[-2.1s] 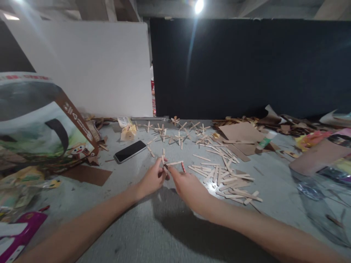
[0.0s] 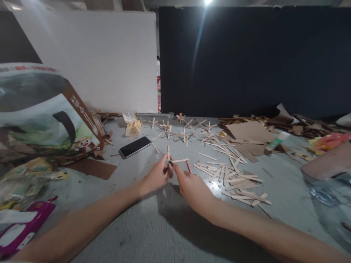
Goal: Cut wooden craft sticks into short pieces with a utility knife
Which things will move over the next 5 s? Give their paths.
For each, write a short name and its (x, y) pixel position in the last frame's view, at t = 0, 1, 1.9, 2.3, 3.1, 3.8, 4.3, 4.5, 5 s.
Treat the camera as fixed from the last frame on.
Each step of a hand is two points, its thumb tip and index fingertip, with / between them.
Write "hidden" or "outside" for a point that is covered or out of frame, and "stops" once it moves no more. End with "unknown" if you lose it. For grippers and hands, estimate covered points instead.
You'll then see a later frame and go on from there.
yellow and black utility knife: (173, 165) (171, 165) (173, 163) (174, 165) (184, 173) (185, 175) (185, 167) (184, 169) (182, 170)
wooden craft stick: (169, 159) (166, 158) (169, 162) (169, 164) (172, 166) (173, 166) (168, 156) stops
left hand: (175, 170)/(173, 163) (173, 164)/(169, 149) (173, 167)/(176, 154) (175, 168)/(176, 155) (178, 166)/(177, 156) (179, 170)/(179, 159) (178, 161)/(166, 145) (178, 161)/(170, 151) (178, 161)/(170, 158)
right hand: (184, 183)/(173, 167) (179, 181)/(171, 166) (192, 183)/(177, 168) (191, 185)/(176, 166) (191, 184)/(176, 167) (193, 185)/(177, 169) (198, 182)/(177, 163) (194, 180)/(176, 161) (192, 182)/(173, 162)

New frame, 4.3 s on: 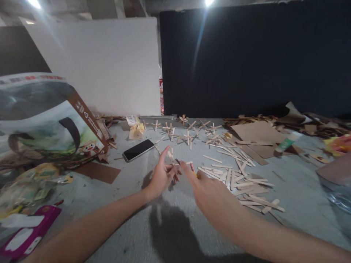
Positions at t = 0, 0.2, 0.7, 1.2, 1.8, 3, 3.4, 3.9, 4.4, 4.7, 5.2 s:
yellow and black utility knife: (189, 171) (188, 172) (186, 173) (188, 176) (177, 169) (178, 169) (177, 169) (178, 170) (181, 170) (184, 171) (185, 173)
left hand: (181, 165)/(169, 148) (182, 164)/(173, 154) (181, 164)/(173, 161) (180, 167)/(174, 162) (179, 168)/(175, 162) (181, 169)/(179, 165) (180, 169)/(177, 164) (181, 169)/(177, 164) (181, 170)/(176, 153) (181, 175)/(185, 161) (185, 174)/(185, 161)
right hand: (203, 186)/(181, 166) (199, 184)/(179, 165) (196, 186)/(177, 165) (192, 191)/(177, 168) (189, 195)/(177, 169) (191, 195)/(179, 169) (191, 194)/(178, 172) (190, 192)/(178, 171) (197, 182)/(180, 170) (199, 180)/(184, 172) (208, 192)/(186, 176)

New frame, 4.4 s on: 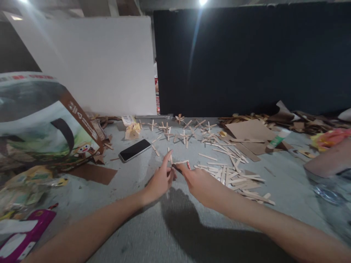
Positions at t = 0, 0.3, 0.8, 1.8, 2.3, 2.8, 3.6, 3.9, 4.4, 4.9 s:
yellow and black utility knife: (178, 169) (181, 170) (181, 172) (193, 180) (207, 167) (190, 158) (190, 173) stops
wooden craft stick: (171, 159) hidden hidden hidden (171, 160) (180, 176) (181, 178) stops
left hand: (178, 169)/(173, 153) (178, 174)/(181, 160) (181, 173)/(182, 160) (185, 183)/(188, 163) (174, 164)/(170, 150) (176, 171)/(176, 176) (176, 173)/(173, 167) stops
right hand: (194, 180)/(176, 170) (195, 178)/(180, 171) (204, 190)/(183, 175) (220, 201)/(187, 168) (206, 174)/(199, 166) (186, 158)/(187, 162) (192, 174)/(193, 180) (192, 174)/(192, 181) stops

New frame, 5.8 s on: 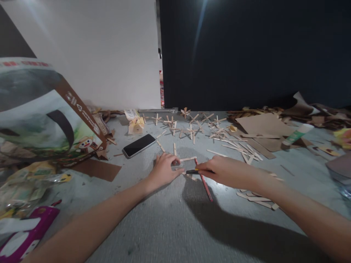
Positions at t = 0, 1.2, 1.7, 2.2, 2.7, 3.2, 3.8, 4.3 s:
yellow and black utility knife: (198, 171) hidden (195, 175) (190, 176) (190, 175) (190, 176) (199, 173) (194, 175)
wooden craft stick: (189, 176) (189, 177) (188, 182) (187, 181) (185, 180) (185, 180) (182, 160) (178, 161)
left hand: (183, 170)/(179, 166) (183, 170)/(180, 166) (183, 172)/(181, 169) (183, 168)/(179, 170) (179, 162)/(178, 169) (176, 157)/(177, 164) (187, 171)/(189, 159) (189, 170)/(184, 156)

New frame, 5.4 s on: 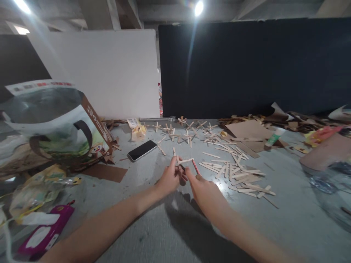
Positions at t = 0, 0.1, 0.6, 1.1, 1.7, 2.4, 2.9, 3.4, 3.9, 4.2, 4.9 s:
yellow and black utility knife: (185, 172) (186, 170) (186, 169) (183, 167) (180, 167) stops
wooden craft stick: (179, 163) (179, 163) (178, 162) (177, 160) (176, 160) (175, 158) (174, 159) stops
left hand: (187, 169)/(183, 164) (188, 170)/(184, 164) (187, 168)/(182, 162) (181, 158)/(179, 163) (185, 164)/(179, 161) (177, 153)/(175, 166) unknown
right hand: (199, 183)/(186, 173) (197, 181)/(187, 175) (189, 176)/(184, 173) (187, 172)/(180, 167) (191, 179)/(181, 172) (189, 173)/(177, 162) (188, 179)/(177, 169) (188, 186)/(177, 173) (186, 175)/(176, 167) (186, 183)/(177, 173) (186, 175)/(177, 167)

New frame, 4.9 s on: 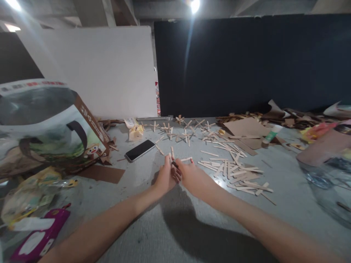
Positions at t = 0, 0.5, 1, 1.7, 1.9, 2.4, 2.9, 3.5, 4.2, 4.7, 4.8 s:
yellow and black utility knife: (177, 166) (176, 168) (179, 167) (192, 168) (193, 170) (195, 173) (196, 175) (194, 174) (188, 179) (191, 183) (191, 183)
wooden craft stick: (171, 159) (171, 159) (173, 159) (176, 160) (175, 160) (178, 161) (180, 162) (178, 162) (177, 163) (181, 161) (181, 161)
left hand: (173, 154)/(174, 164) (180, 163)/(175, 163) (182, 161)/(178, 162) (180, 162)/(179, 159) (179, 162)/(179, 157) (182, 164)/(180, 157) (182, 167)/(184, 160) (180, 164)/(183, 162) (178, 165)/(179, 156) (178, 165)/(185, 164) (181, 165)/(185, 164)
right hand: (185, 174)/(176, 167) (184, 181)/(175, 173) (185, 173)/(178, 169) (189, 171)/(186, 164) (191, 173)/(188, 162) (192, 174)/(185, 169) (193, 175)/(186, 172) (190, 175)/(185, 172) (183, 179)/(183, 172) (185, 179)/(187, 173) (185, 179)/(187, 172)

